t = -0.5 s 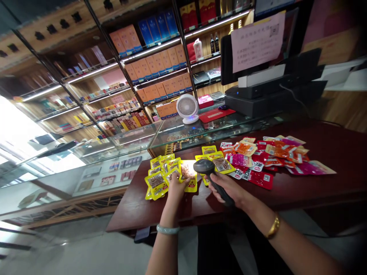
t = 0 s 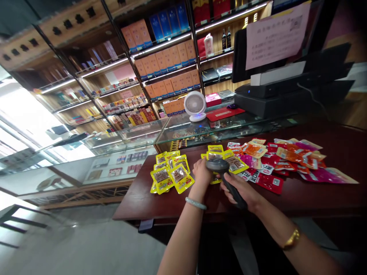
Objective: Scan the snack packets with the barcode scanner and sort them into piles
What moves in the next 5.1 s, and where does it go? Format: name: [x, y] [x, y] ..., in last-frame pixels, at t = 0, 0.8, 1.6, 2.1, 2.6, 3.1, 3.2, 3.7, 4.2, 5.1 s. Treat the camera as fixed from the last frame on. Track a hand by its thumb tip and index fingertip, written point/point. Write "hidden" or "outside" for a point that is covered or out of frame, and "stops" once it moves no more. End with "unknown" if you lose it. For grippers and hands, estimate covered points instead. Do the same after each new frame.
black handheld barcode scanner: [224, 175] [216, 178] [221, 177] [233, 174] [215, 177] [215, 177] [216, 178] [216, 179] [230, 174] [191, 187]
yellow snack packet: [181, 177] [191, 178] [195, 170] [209, 156] [217, 158] [217, 158] [217, 158] [217, 158] hidden hidden
yellow snack packet: [181, 163] [181, 163] [181, 163] [181, 163] [184, 165] [186, 167] [187, 168] [198, 159] [211, 156] [208, 160]
left hand: [211, 166]/[207, 158] [194, 182]/[180, 172] [191, 178]/[184, 168] [202, 163]/[198, 155] [186, 168]/[177, 164] [185, 172]/[179, 169] [184, 170]/[179, 167] [190, 166]/[190, 161] [209, 159]/[207, 154] [162, 185]/[156, 188]
right hand: [224, 173]/[220, 178] [215, 178]/[213, 183] [221, 176]/[220, 183] [233, 173]/[229, 178] [215, 176]/[213, 181] [214, 177]/[213, 182] [215, 177]/[214, 182] [217, 177]/[214, 182] [230, 172]/[227, 177] [188, 183]/[188, 189]

